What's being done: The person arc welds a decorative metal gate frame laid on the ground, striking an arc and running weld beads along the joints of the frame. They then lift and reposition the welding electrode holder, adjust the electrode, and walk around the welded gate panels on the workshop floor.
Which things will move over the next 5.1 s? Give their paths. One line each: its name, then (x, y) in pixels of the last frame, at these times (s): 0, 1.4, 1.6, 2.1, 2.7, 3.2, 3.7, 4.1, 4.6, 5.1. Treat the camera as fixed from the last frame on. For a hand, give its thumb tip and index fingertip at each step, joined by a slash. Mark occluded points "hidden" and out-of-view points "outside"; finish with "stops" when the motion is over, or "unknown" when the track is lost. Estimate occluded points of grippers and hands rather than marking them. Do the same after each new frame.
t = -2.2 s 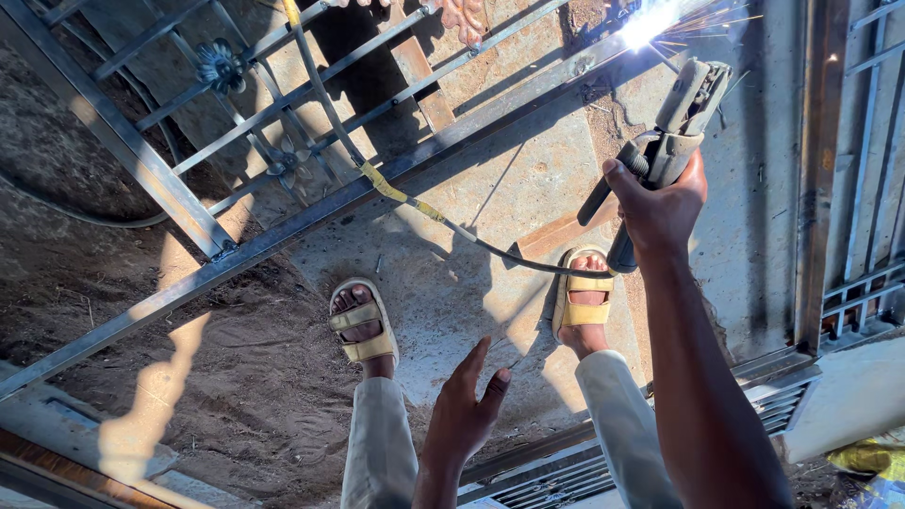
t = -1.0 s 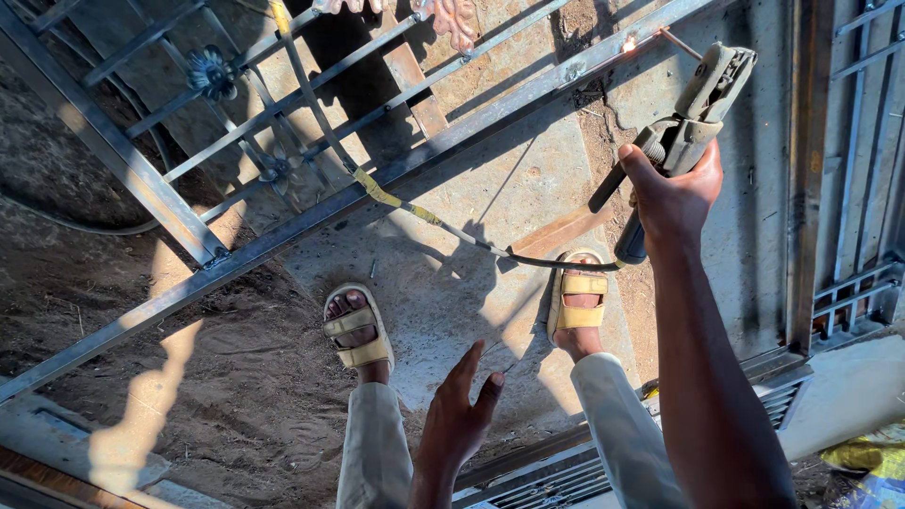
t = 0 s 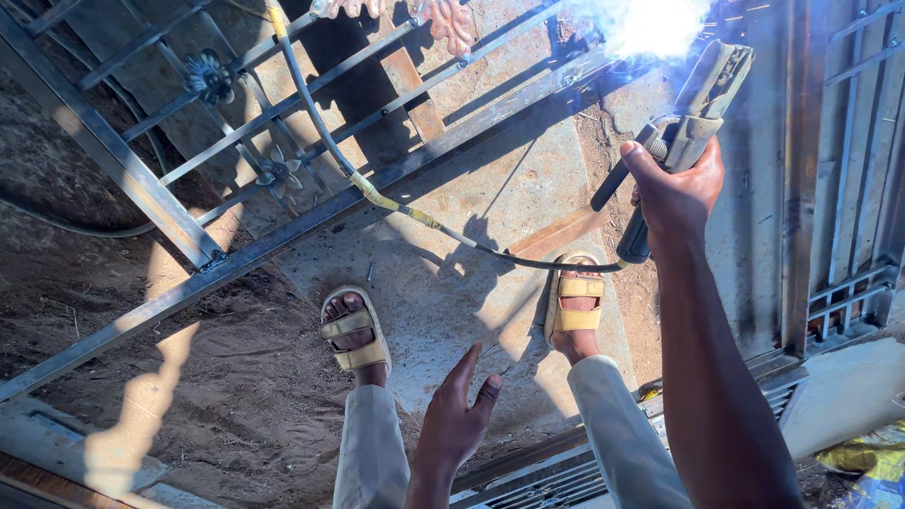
welding electrode holder: (687, 134) (706, 194) (685, 221) (679, 178) (569, 187) (557, 200) (561, 192) (563, 184) (559, 188) (552, 184)
left hand: (501, 372)/(477, 340) (573, 374)/(539, 343) (552, 373)/(522, 343) (504, 368)/(482, 343) (424, 385)/(410, 363) (415, 394)/(402, 373) (420, 386)/(404, 365) (419, 384)/(402, 364) (417, 386)/(395, 365) (412, 386)/(392, 365)
right hand: (631, 140)/(669, 124) (655, 206)/(687, 197) (648, 209)/(665, 205) (711, 162)/(683, 158) (583, 168)/(572, 161) (573, 181)/(558, 170) (578, 169)/(563, 163) (580, 162)/(564, 156) (575, 165)/(559, 155) (570, 161)/(553, 154)

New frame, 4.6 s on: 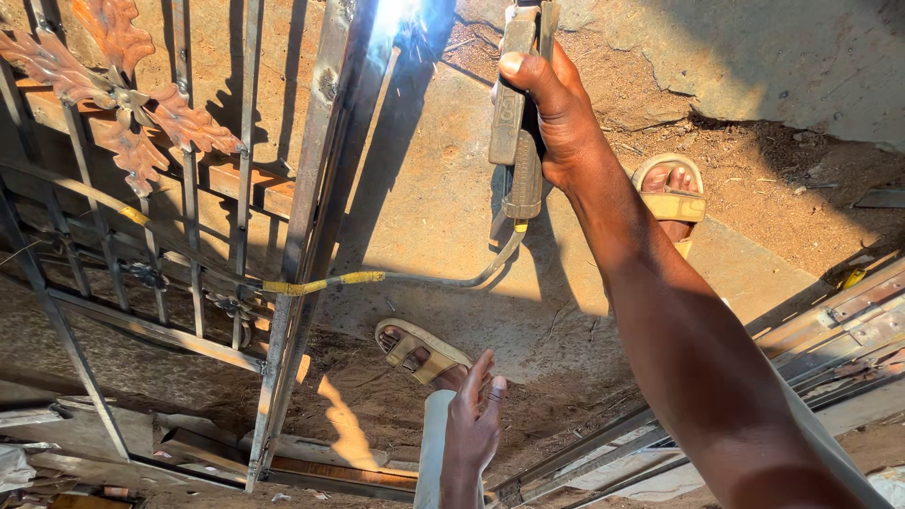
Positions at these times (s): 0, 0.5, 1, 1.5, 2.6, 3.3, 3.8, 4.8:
welding electrode holder: (520, 102) (509, 104) (498, 103) (491, 106) (423, 162) (438, 136) (437, 130) (443, 113)
left hand: (502, 379)/(487, 355) (497, 380)/(484, 356) (490, 380)/(480, 357) (489, 384)/(479, 360) (476, 401)/(471, 369) (471, 400)/(466, 366) (469, 401)/(468, 365) (461, 402)/(464, 364)
right hand: (511, 65)/(504, 52) (502, 64)/(496, 56) (488, 65)/(483, 59) (479, 70)/(483, 55) (422, 190)/(436, 148) (439, 170)/(453, 127) (441, 159)/(456, 132) (447, 147)/(457, 114)

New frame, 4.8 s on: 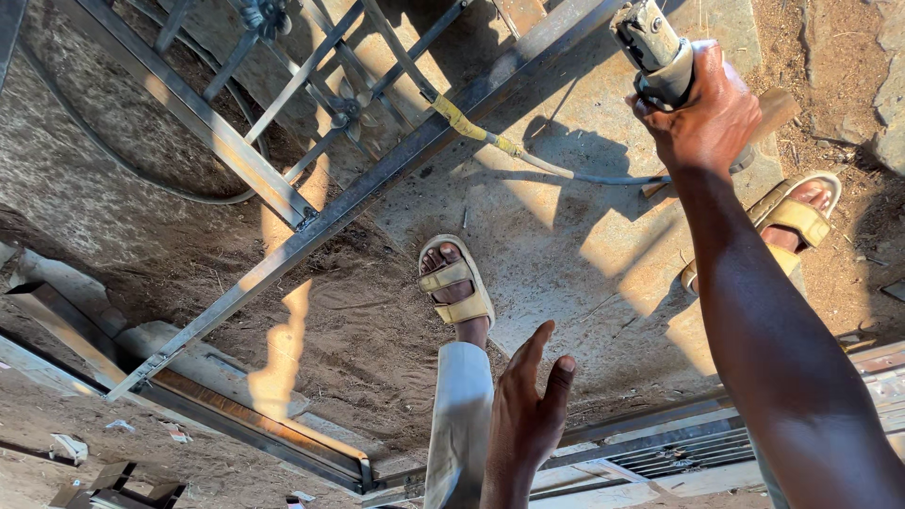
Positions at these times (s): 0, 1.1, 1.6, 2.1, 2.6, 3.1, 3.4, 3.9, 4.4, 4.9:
welding electrode holder: (660, 62) (685, 55) (684, 51) (672, 49) (661, 41) (669, 101) (667, 61) (679, 48) (682, 48) (673, 100)
right hand: (631, 100)/(682, 68) (641, 105)/(689, 53) (637, 108)/(689, 59) (628, 103)/(675, 45) (618, 91)/(678, 40) (618, 143)/(676, 111) (625, 104)/(683, 71) (633, 87)/(692, 53) (642, 88)/(678, 58) (613, 163)/(665, 104)

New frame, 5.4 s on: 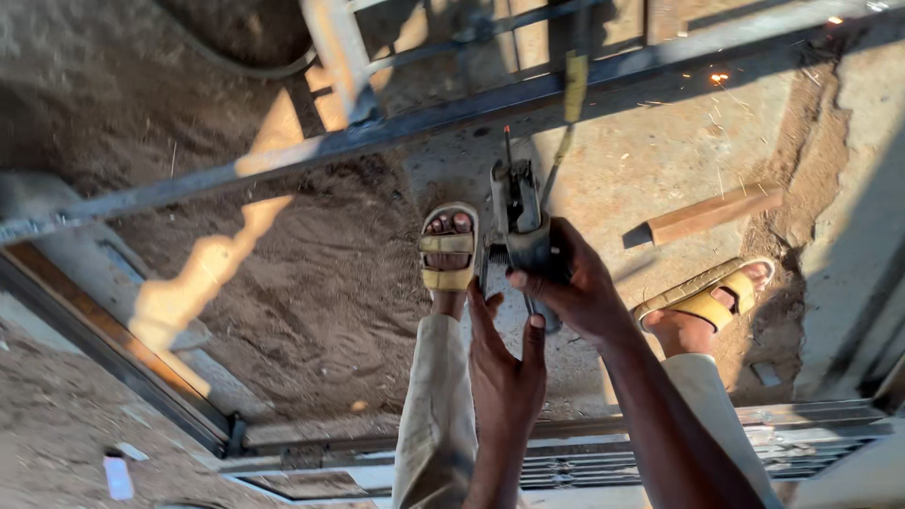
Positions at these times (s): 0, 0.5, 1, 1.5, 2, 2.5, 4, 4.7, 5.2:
welding electrode holder: (526, 238) (463, 190) (416, 52) outside outside outside outside outside outside
left hand: (539, 318)/(471, 281) (482, 284)/(432, 243) (389, 163)/(376, 123) outside outside outside outside outside outside
right hand: (517, 279)/(524, 235) (435, 253)/(482, 170) (370, 108)/(413, 18) outside outside outside outside outside outside

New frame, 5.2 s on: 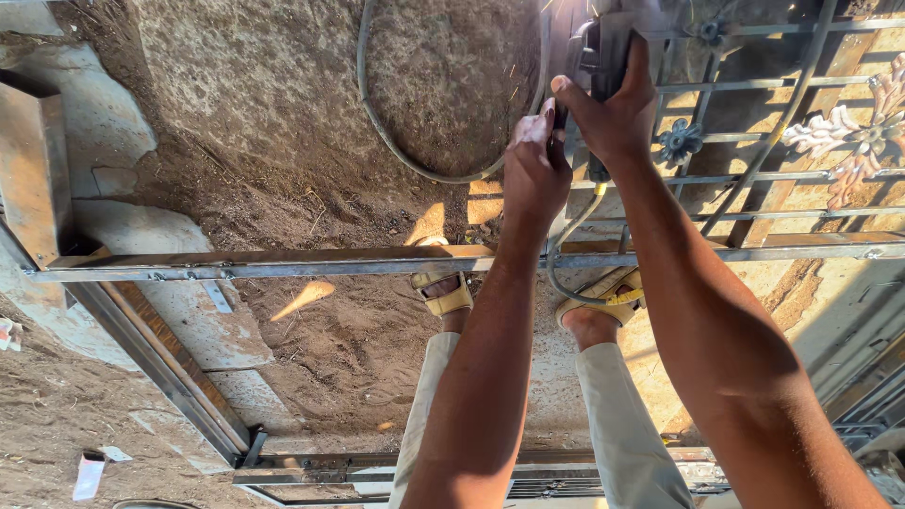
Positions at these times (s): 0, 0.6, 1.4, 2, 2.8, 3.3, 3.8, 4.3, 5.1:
left hand: (569, 119)/(536, 127) (559, 122)/(547, 94) (566, 121)/(555, 139) (563, 122)/(545, 106) (568, 116)/(555, 95) (569, 113)/(553, 99) (576, 114)/(553, 119) (577, 119)/(564, 115) (580, 114)/(568, 109)
right hand: (553, 71)/(604, 20) (552, 72)/(599, 22) (551, 70)/(599, 21) (548, 72)/(599, 23) (552, 63)/(606, 18) (553, 62)/(599, 42) (558, 60)/(602, 33) (561, 62)/(599, 53) (565, 55)/(598, 52)

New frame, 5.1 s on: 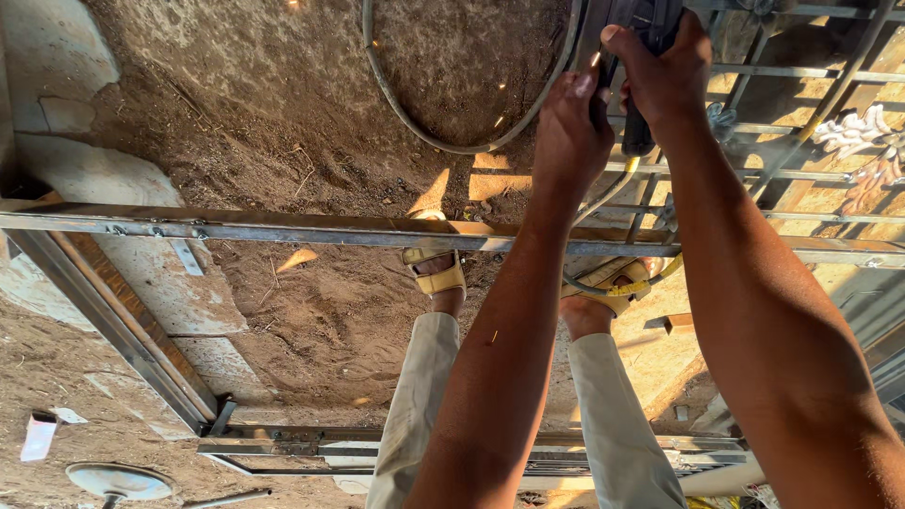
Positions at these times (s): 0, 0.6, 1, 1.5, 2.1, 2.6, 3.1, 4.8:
welding electrode holder: (646, 31) (645, 33) (642, 32) (711, 78) (771, 294) (845, 400) (899, 417) (820, 435)
left hand: (608, 86)/(596, 79) (617, 78)/(590, 93) (611, 70)/(601, 47) (654, 185)/(646, 143) (767, 408)/(770, 373) (695, 435)/(700, 411) (487, 447)/(480, 426) outside
right hand: (603, 15)/(638, 17) (611, 17)/(632, 18) (605, 7)/(631, 15) (681, 123)/(699, 91) (728, 325)/(702, 297) (811, 401)/(821, 391) (878, 417)/outside (837, 435)/(796, 419)

